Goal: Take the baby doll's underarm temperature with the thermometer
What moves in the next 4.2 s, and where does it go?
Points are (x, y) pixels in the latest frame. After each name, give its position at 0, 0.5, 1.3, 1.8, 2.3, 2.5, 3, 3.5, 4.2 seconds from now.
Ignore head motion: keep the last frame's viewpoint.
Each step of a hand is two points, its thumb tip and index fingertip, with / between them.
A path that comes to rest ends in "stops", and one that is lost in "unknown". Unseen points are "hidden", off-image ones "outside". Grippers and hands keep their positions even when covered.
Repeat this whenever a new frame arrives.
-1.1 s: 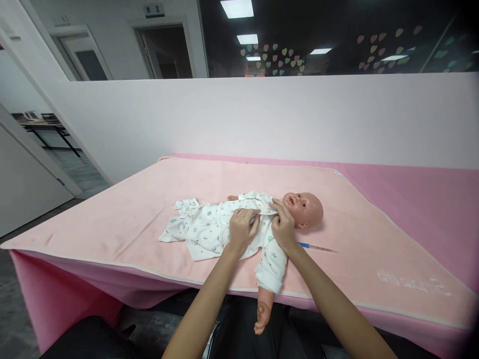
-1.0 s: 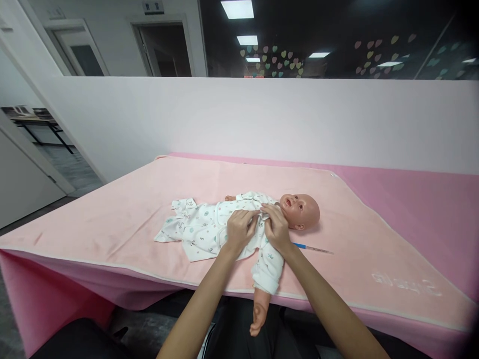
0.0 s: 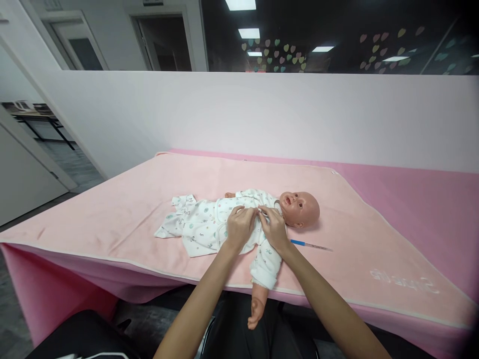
left hand: (254, 213)/(258, 214) (254, 213)/(257, 214) (235, 220)/(239, 215) (241, 225)/(244, 222) (240, 222)/(245, 218) (240, 221)/(245, 217) (233, 206)/(235, 200) (267, 212)/(271, 209) unknown
right hand: (261, 214)/(257, 208) (260, 213)/(255, 208) (263, 215)/(257, 212) (248, 228)/(239, 222) (247, 221)/(245, 220) (248, 220)/(245, 220) (264, 213)/(255, 211) (273, 216)/(261, 211) (328, 251)/(325, 250)

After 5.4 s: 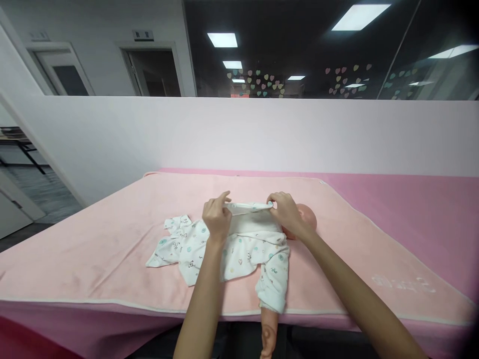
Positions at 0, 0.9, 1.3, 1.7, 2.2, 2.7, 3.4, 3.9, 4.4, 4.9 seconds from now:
left hand: (221, 210)/(230, 195) (252, 207)/(247, 207) (253, 206)/(244, 215) (249, 207)/(239, 215) stops
right hand: (272, 206)/(268, 207) (298, 204)/(294, 203) (301, 205)/(297, 204) (320, 201)/(320, 196) (303, 207)/(297, 203) (307, 204)/(298, 204) (325, 204)/(324, 195) (307, 205)/(299, 204) (304, 205)/(297, 209) (309, 205)/(306, 200)

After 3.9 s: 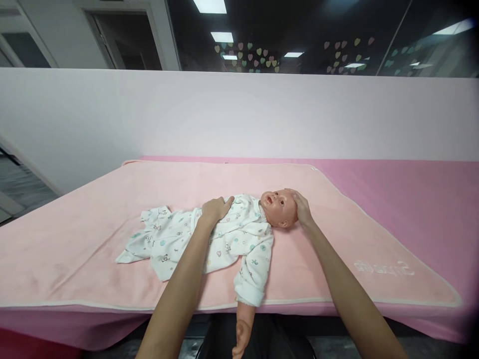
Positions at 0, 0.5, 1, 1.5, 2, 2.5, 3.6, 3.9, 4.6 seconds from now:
glass thermometer with blue end: hidden hidden hidden hidden hidden hidden (271, 168) (278, 209) (308, 248)
left hand: (234, 197)/(224, 205) (234, 197)/(225, 206) (233, 197)/(224, 206) (233, 197)/(224, 206) (239, 195)/(241, 192) (242, 192)/(241, 190) (258, 207)/(258, 210) (256, 207)/(258, 207) (256, 215)/(258, 216)

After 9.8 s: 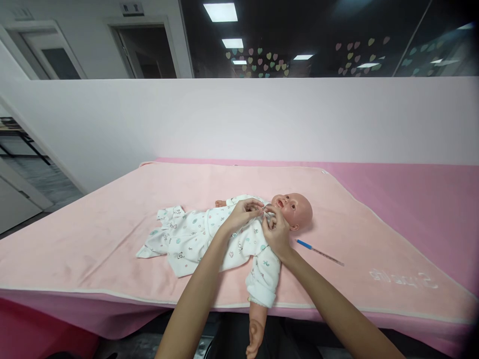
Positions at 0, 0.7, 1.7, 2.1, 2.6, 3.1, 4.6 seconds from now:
left hand: (266, 213)/(265, 207) (265, 212)/(265, 207) (265, 212)/(265, 207) (266, 212)/(265, 207) (266, 212)/(266, 209) (265, 209)/(266, 206) (234, 232)/(237, 218)

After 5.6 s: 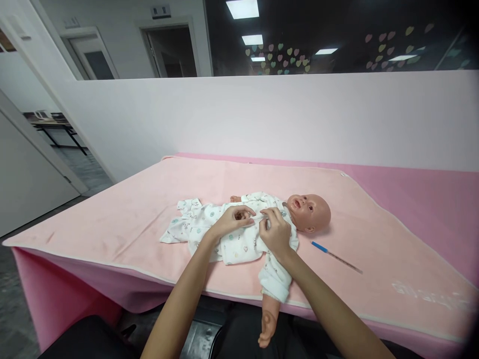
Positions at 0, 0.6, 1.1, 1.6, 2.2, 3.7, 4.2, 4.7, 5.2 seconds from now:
left hand: (256, 220)/(256, 216) (268, 219)/(265, 216) (266, 219)/(265, 216) (263, 220)/(264, 216) (263, 220)/(263, 217) (265, 220)/(265, 216) (267, 214)/(266, 214) (262, 222)/(260, 215) (249, 224)/(248, 219)

